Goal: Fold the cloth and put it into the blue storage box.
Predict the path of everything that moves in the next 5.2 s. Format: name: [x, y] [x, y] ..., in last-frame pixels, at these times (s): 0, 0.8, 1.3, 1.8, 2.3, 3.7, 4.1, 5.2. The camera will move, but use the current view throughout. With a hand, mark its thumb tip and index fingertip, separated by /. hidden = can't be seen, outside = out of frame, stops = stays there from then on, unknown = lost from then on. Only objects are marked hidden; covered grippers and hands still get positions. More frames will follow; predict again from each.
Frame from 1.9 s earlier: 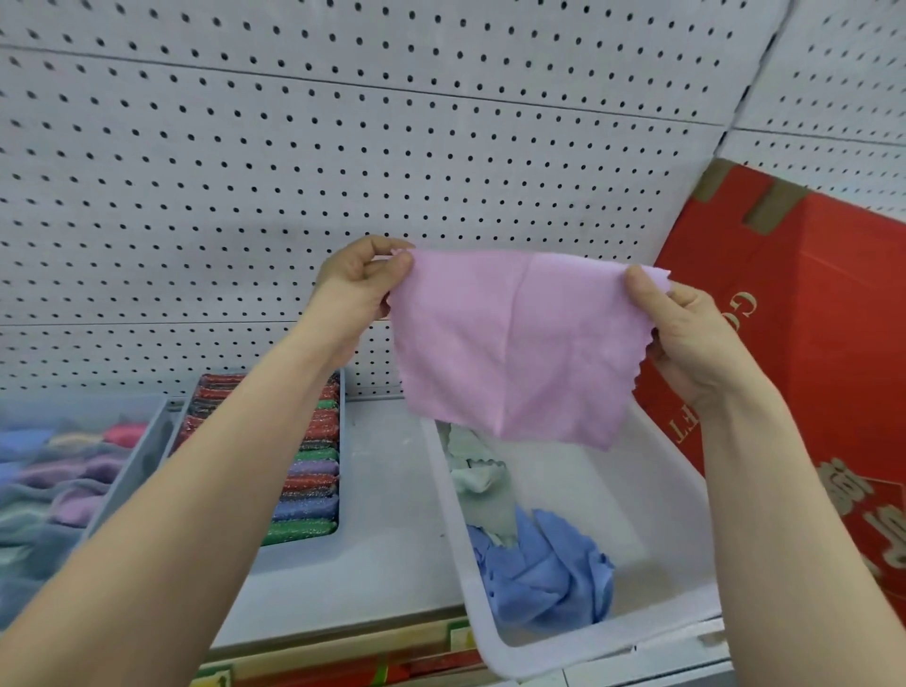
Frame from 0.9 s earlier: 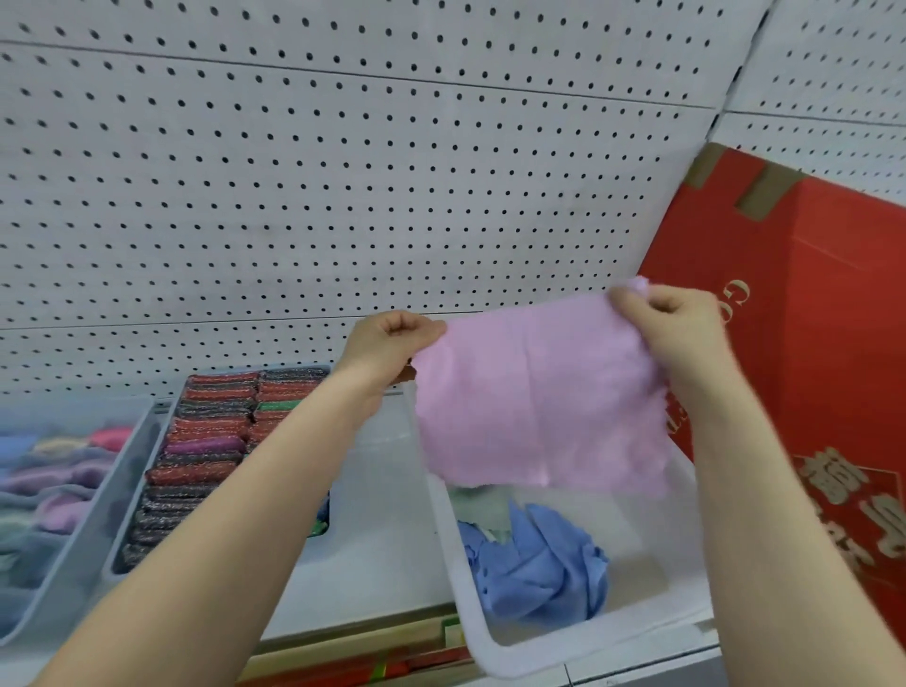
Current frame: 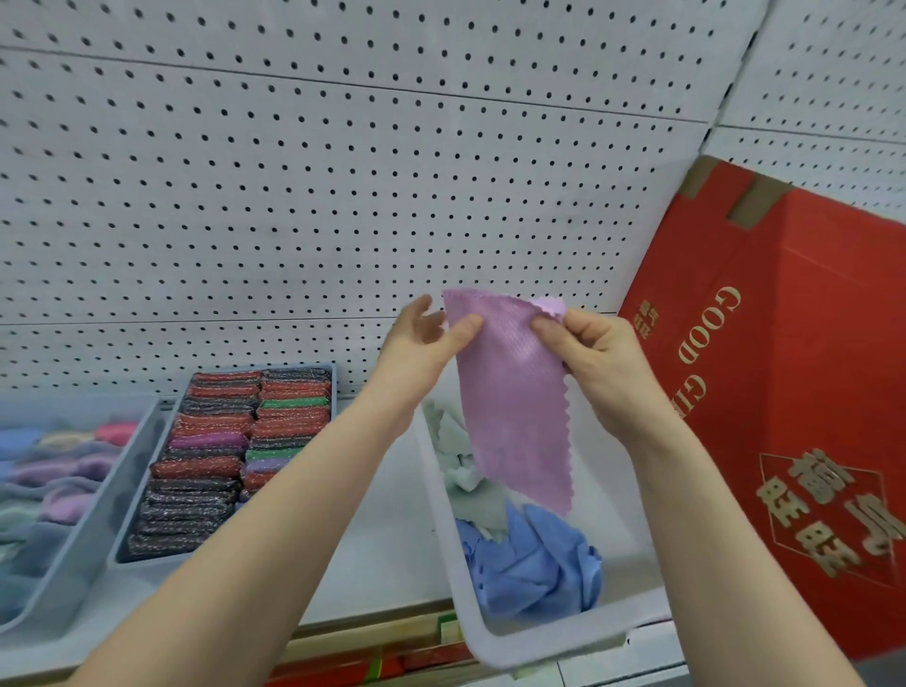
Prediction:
pink cloth: [514, 394] [522, 405] [508, 381] [514, 365] [531, 366] [482, 377] [477, 388] [140, 557]
left hand: [472, 317]/[446, 299] [494, 311]/[484, 342] [517, 325]/[531, 304] [485, 272]/[499, 277] [492, 361]/[513, 353] [468, 405]/[482, 361] [479, 401]/[474, 368] [92, 578]/[96, 537]
right hand: [538, 320]/[531, 350] [569, 317]/[567, 325] [533, 306]/[518, 314] [523, 362]/[510, 362] [541, 369]/[525, 356] [503, 383]/[503, 405] [501, 389]/[506, 407] [144, 565]/[155, 547]

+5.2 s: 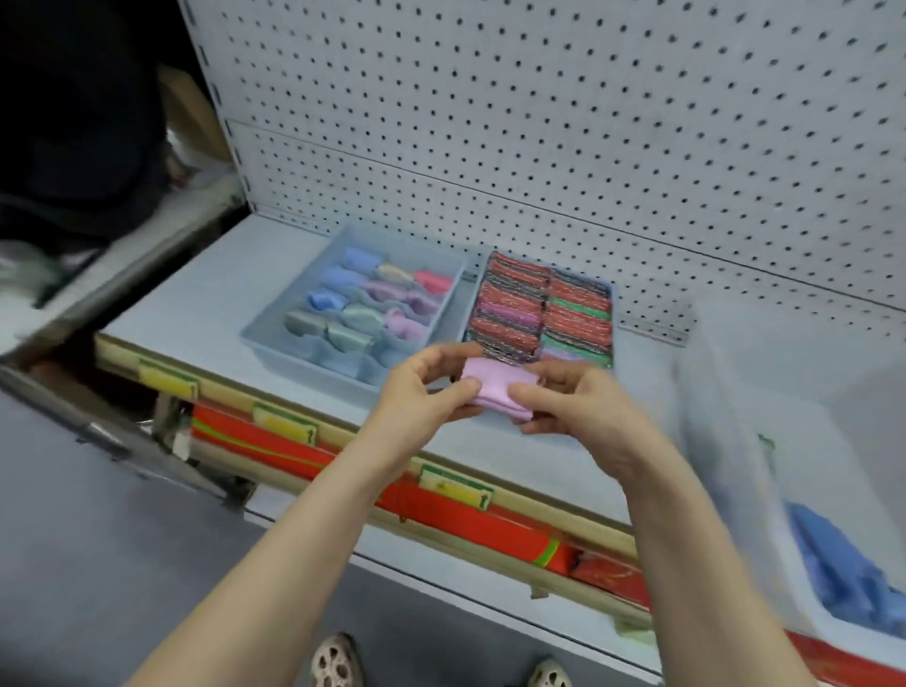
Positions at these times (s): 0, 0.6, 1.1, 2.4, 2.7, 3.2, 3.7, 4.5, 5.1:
pink cloth: [498, 385] [380, 314] [373, 336] [388, 349] stops
blue cloth: [847, 574] [847, 574] [847, 574] [847, 574] [792, 568] outside outside outside outside
left hand: [474, 385]/[480, 356] [335, 326]/[352, 310] [356, 343]/[365, 333] [694, 387]/[713, 376] [789, 426]/[799, 414] outside [895, 270]/[905, 262] outside outside
right hand: [510, 393]/[507, 383] [390, 330]/[396, 319] [390, 367]/[391, 335] [856, 512]/[868, 480] [824, 550]/[834, 550] outside outside outside outside

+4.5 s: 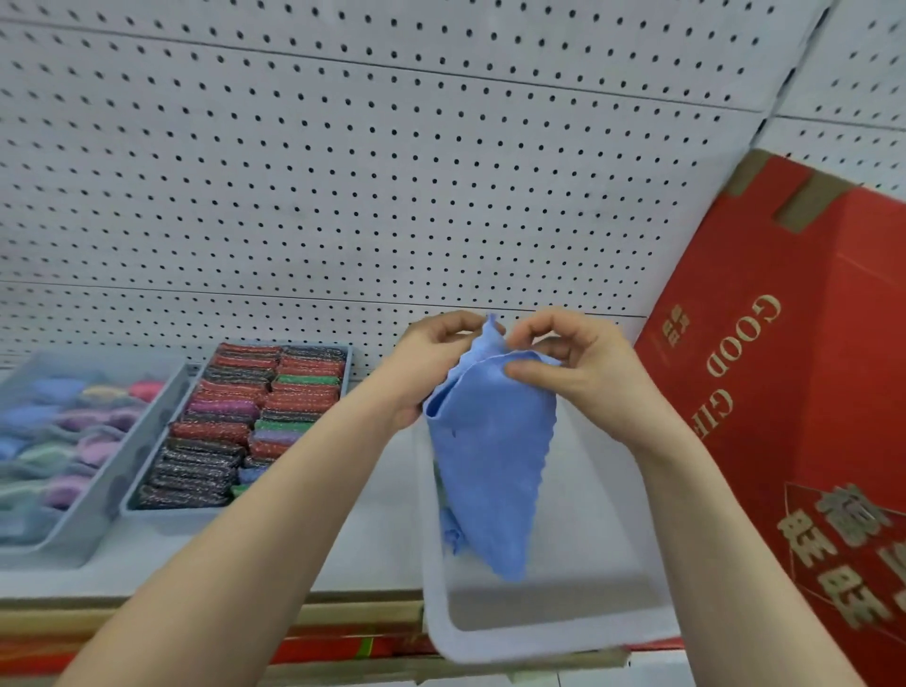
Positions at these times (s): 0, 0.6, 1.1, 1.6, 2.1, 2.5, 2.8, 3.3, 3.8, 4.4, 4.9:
blue cloth: [493, 446] [483, 422] [504, 402] [494, 406] [491, 389] [498, 359] [513, 429] [504, 368] [479, 385] [378, 436] [62, 500]
left hand: [491, 340]/[500, 336] [481, 348]/[498, 350] [459, 346]/[458, 334] [468, 306]/[455, 349] [507, 327]/[533, 317] [487, 289]/[502, 274] [499, 391]/[498, 376] [462, 341]/[497, 339] [466, 391]/[465, 377] [382, 464]/[363, 426] [83, 526]/[61, 475]
right hand: [510, 368]/[512, 351] [514, 352]/[521, 342] [537, 317]/[558, 329] [557, 307]/[571, 321] [531, 302]/[514, 309] [507, 368]/[501, 355] [522, 375]/[514, 373] [550, 356]/[532, 322] [499, 376]/[487, 363] [409, 443]/[404, 450] [118, 508]/[123, 512]

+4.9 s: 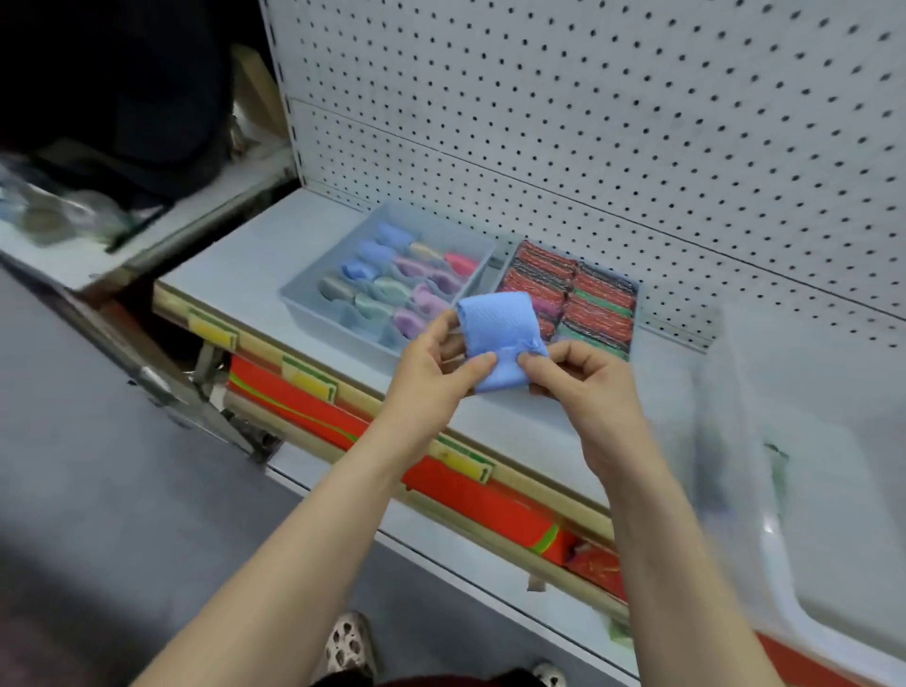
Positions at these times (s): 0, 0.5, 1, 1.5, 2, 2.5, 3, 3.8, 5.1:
blue cloth: [500, 337] [397, 331] [368, 274] [320, 301] [310, 303] [322, 311] stops
pale green cloth: [776, 470] [776, 470] [776, 470] [776, 470] [776, 470] [776, 470] [776, 470] [859, 382] outside
left hand: [490, 362]/[484, 315] [365, 310]/[385, 308] [351, 263]/[356, 245] [301, 273]/[307, 254] [297, 274]/[308, 260] [319, 262]/[340, 241] [609, 315]/[634, 299] [862, 346]/[842, 342] outside/[868, 243]
right hand: [521, 360]/[530, 366] [415, 335]/[403, 325] [366, 276]/[365, 273] [324, 307]/[326, 296] [323, 306]/[326, 303] [424, 284]/[423, 286] [794, 425]/[785, 408] outside outside

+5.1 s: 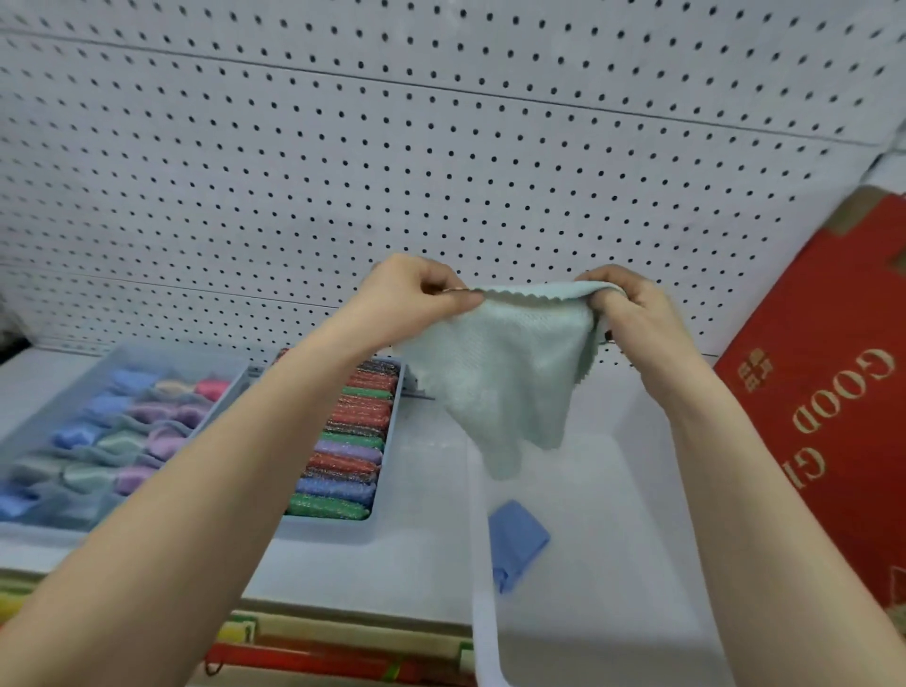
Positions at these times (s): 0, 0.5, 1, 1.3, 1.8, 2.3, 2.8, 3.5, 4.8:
pale green cloth: [507, 368] [526, 355] [510, 376] [508, 387] [486, 417] [484, 400] [497, 392] [514, 374] [515, 346]
left hand: [484, 293]/[462, 314] [438, 265]/[429, 291] [461, 331]/[451, 329] [432, 349]/[428, 341] [448, 320]/[477, 319] [491, 346]/[503, 260] [472, 332]/[469, 323] [482, 296]/[480, 290] [499, 272]/[511, 294]
right hand: [592, 297]/[568, 296] [576, 276]/[576, 286] [598, 294]/[579, 313] [566, 328]/[559, 325] [508, 363]/[484, 363] [506, 329]/[518, 310] [537, 315]/[538, 313] [560, 297]/[565, 305] [522, 342]/[514, 338]

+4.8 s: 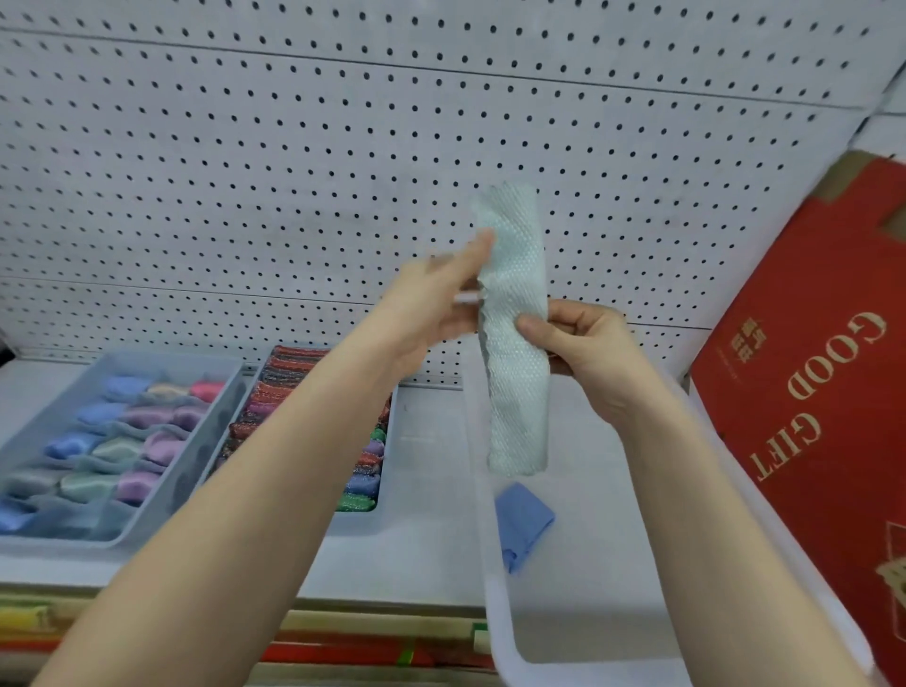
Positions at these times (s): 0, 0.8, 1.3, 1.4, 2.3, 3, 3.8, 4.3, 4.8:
pale green cloth: [514, 329] [503, 356] [482, 374] [468, 383] [196, 453] [66, 460] [54, 514] [55, 520] [61, 524]
left hand: [494, 254]/[507, 277] [462, 322]/[486, 319] [473, 383]/[475, 367] [462, 389]/[465, 376] [183, 484]/[207, 435] [40, 457]/[54, 441] outside/[7, 499] [15, 507]/[17, 509] [76, 465]/[78, 475]
right hand: [520, 324]/[511, 321] [522, 339]/[506, 356] [524, 374]/[506, 337] [507, 416]/[486, 385] [214, 460]/[231, 486] [107, 462]/[55, 457] [69, 520]/[67, 505] [56, 524]/[73, 516] [154, 451]/[157, 463]

